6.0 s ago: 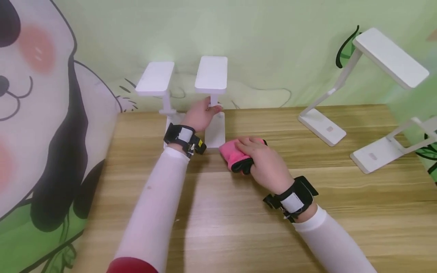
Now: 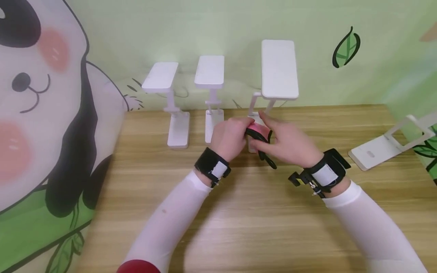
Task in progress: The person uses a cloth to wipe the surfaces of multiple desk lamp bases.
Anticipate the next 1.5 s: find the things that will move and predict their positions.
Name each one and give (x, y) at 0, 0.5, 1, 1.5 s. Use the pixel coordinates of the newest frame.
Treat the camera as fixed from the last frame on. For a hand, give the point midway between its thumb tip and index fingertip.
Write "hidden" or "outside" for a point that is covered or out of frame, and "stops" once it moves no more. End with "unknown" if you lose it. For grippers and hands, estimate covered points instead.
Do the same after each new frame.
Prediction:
pink cloth with black trim: (259, 135) (266, 135) (277, 120) (260, 139)
left hand: (243, 129) (254, 134) (248, 112) (258, 98)
right hand: (250, 126) (258, 128) (277, 126) (257, 145)

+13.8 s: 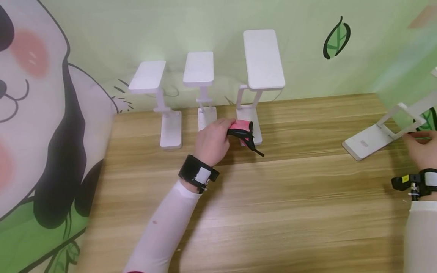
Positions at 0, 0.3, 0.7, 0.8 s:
large white folding desk lamp: (401, 119) (401, 119) (392, 117) (386, 116)
right hand: (389, 133) (385, 131) (371, 129) (365, 126)

